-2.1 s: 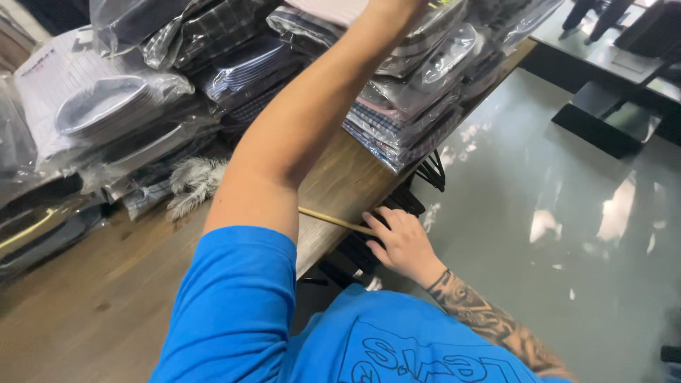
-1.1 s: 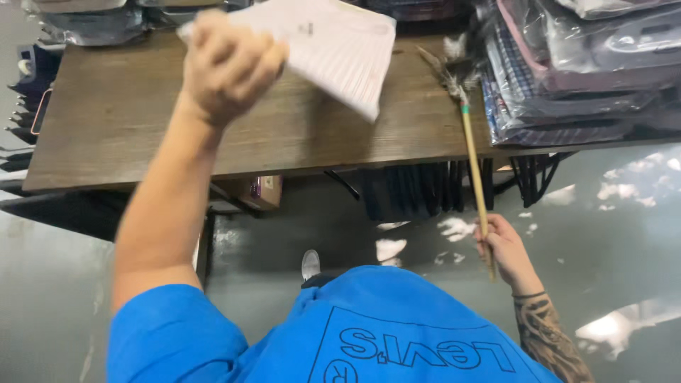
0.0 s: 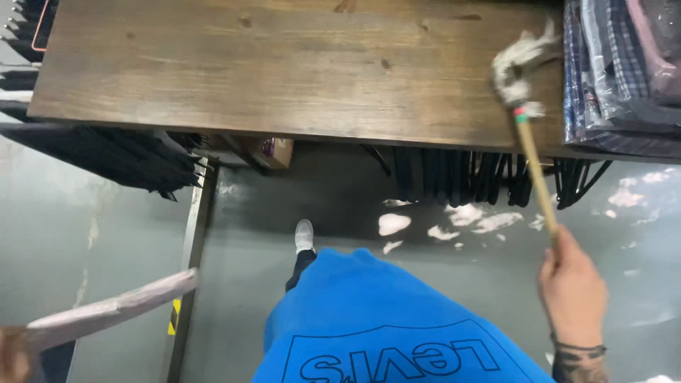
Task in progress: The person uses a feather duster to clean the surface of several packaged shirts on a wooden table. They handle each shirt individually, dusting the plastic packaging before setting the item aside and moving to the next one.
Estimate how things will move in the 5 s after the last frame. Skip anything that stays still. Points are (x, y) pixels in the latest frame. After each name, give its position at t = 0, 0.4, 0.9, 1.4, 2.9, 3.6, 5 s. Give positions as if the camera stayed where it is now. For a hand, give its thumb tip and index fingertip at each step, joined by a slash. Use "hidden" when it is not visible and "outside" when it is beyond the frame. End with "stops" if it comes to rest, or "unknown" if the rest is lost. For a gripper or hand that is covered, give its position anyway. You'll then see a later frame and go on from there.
feather duster with wooden handle: (524, 128) (537, 155) (359, 60) (204, 10) (436, 52) (381, 95) (406, 201)
packaged pink pinstriped shirt: (112, 310) (186, 305) (183, 294) (107, 231) (361, 90) (352, 80) (357, 69)
left hand: (41, 332)/(45, 327) (143, 332)/(136, 333) (156, 316)/(150, 317) (71, 255)/(62, 264) (285, 123)/(293, 110) (276, 128)/(286, 100) (276, 116)/(286, 96)
right hand: (537, 262)/(539, 232) (559, 285)/(559, 267) (407, 176)/(400, 153) (290, 102)/(281, 87) (461, 188)/(466, 158) (465, 194)/(461, 170) (423, 328)/(431, 304)

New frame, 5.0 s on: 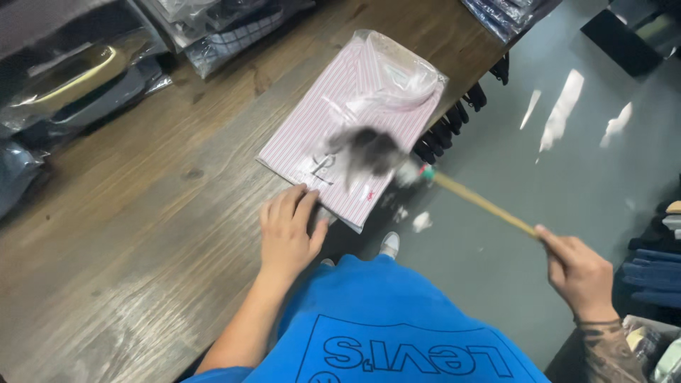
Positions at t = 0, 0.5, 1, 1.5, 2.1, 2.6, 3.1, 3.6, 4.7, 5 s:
feather duster with wooden handle: (441, 180) (427, 77) (443, 96) (387, 84) (447, 124) (466, 132) (380, 210) (431, 202) (488, 94) (376, 214)
packaged pink pinstriped shirt: (356, 126) (353, 133) (350, 130) (352, 122) (321, 124) (317, 124) (353, 116) (353, 117) (307, 81) (334, 70)
left hand: (327, 222)/(316, 199) (329, 220)/(323, 197) (324, 217)/(320, 196) (339, 215)/(320, 194) (292, 198)/(260, 153) (296, 199)/(261, 152) (298, 196)/(296, 193) (324, 205)/(316, 181) (260, 121)/(221, 105) (274, 86)/(263, 75)
right hand: (559, 250)/(547, 230) (531, 173)/(516, 153) (565, 167)/(555, 156) (499, 142)/(493, 128) (531, 196)/(521, 177) (565, 195)/(552, 187) (504, 241)/(489, 220) (531, 261)/(519, 246) (537, 189)/(532, 194) (483, 245)/(479, 249)

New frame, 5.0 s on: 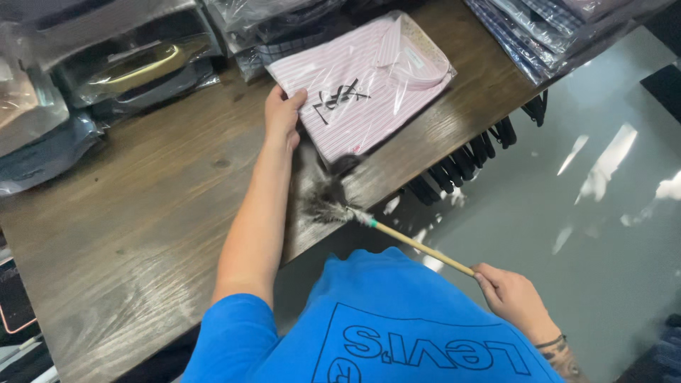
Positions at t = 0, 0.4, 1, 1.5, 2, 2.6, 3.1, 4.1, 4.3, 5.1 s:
feather duster with wooden handle: (383, 229) (530, 135) (461, 148) (378, 108) (388, 114) (495, 86) (397, 101) (402, 99) (397, 92) (371, 83)
packaged pink pinstriped shirt: (364, 87) (361, 82) (337, 119) (348, 116) (347, 116) (339, 145) (153, 247) (151, 250) (153, 250) (219, 225)
left hand: (307, 94)/(299, 83) (328, 136)/(335, 134) (324, 202)/(326, 200) (326, 212)/(327, 200) (323, 208)/(325, 198) (331, 243)/(327, 206) (142, 340)/(142, 325) (192, 213)/(109, 214) (194, 214)/(114, 214) (191, 216)/(169, 190)
right hand: (483, 278)/(480, 282) (572, 251)/(567, 245) (515, 250)/(513, 225) (482, 191)/(464, 169) (504, 187)/(485, 165) (564, 192)/(561, 167) (496, 160)/(485, 143) (478, 173)/(471, 155) (475, 166)/(468, 147) (320, 168)/(310, 148)

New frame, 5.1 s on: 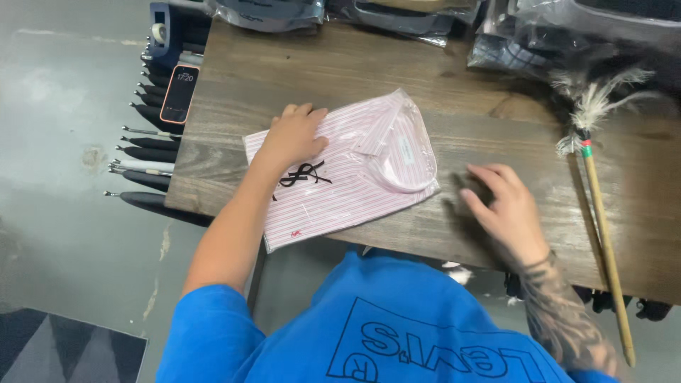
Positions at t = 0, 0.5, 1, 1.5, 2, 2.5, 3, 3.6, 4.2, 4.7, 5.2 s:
feather duster with wooden handle: (589, 164) (589, 164) (589, 164) (589, 164) (589, 164) (589, 164) (589, 164) (589, 164) (579, 176) (605, 274) (672, 312)
packaged pink pinstriped shirt: (343, 170) (349, 154) (350, 175) (355, 172) (353, 172) (351, 177) (324, 136) (259, 156) (257, 138) stops
left hand: (331, 147)/(331, 114) (359, 204)/(356, 204) (331, 225)/(336, 154) (334, 223)/(341, 158) (334, 223)/(340, 158) (265, 187)/(264, 170) (239, 183)/(223, 170) (246, 237)/(252, 225) (357, 164)/(356, 136) outside outside
right hand: (469, 201)/(475, 177) (446, 198)/(449, 167) (355, 215)/(344, 150) (361, 216)/(350, 156) (361, 216)/(349, 156) (397, 177)/(399, 123) (426, 133)/(444, 91) (468, 230)/(471, 209) (592, 292)/(601, 275) outside outside

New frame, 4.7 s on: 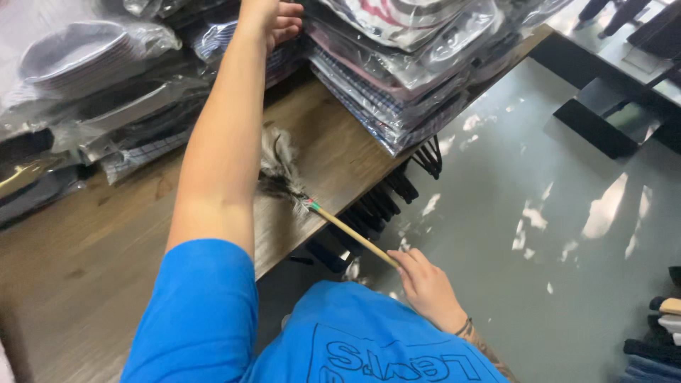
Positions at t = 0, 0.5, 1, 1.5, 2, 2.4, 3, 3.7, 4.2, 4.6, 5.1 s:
feather duster with wooden handle: (325, 214) (377, 197) (372, 153) (357, 143) (268, 157) (247, 191) (315, 253) (346, 163) (341, 141) (306, 144) (377, 188)
packaged red, navy and white striped shirt: (388, 16) (404, 20) (216, 213) (232, 202) (230, 204) (231, 204) (229, 192) (230, 193) (226, 201) (217, 208) (216, 207)
left hand: outside/(301, 2) outside/(250, 12) (166, 257)/(174, 257) (233, 301)/(238, 295) (222, 302)/(219, 283) (221, 307)/(219, 285) (220, 313)/(219, 297) (254, 287)/(255, 275) (209, 294)/(203, 299) (269, 211)/(243, 171) (270, 209)/(244, 172)
right hand: (402, 275)/(392, 258) (450, 259)/(437, 248) (439, 213)/(432, 204) (421, 214)/(420, 197) (342, 201)/(322, 187) (331, 193)/(308, 183) (399, 301)/(371, 284) (404, 233)/(395, 213) (401, 192)/(395, 180) (370, 180)/(366, 172) (447, 220)/(440, 216)

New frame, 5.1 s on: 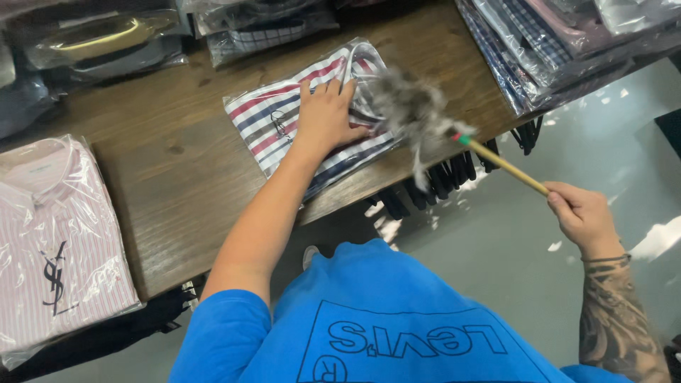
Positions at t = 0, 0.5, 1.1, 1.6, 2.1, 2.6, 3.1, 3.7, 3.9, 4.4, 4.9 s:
feather duster with wooden handle: (476, 147) (431, 89) (484, 166) (457, 176) (490, 124) (373, 206) (362, 172) (343, 94) (312, 141) (375, 210) (415, 66)
left hand: (368, 138)/(353, 89) (366, 142)/(352, 94) (349, 102)/(343, 90) (289, 61)/(289, 65) (354, 166)/(361, 166) (305, 226)/(307, 216) (304, 233)/(308, 213) (311, 259)/(314, 210) (312, 256)/(313, 210) (314, 250)/(314, 220) (327, 200)/(312, 193)
right hand: (552, 201)/(541, 195) (499, 147)/(492, 153) (572, 237)/(564, 235) (510, 263)/(506, 244) (533, 232)/(530, 212) (464, 260)/(457, 231) (448, 233)/(444, 207) (418, 162)/(416, 139) (421, 185)/(410, 160) (470, 254)/(460, 229) (478, 138)/(477, 119)

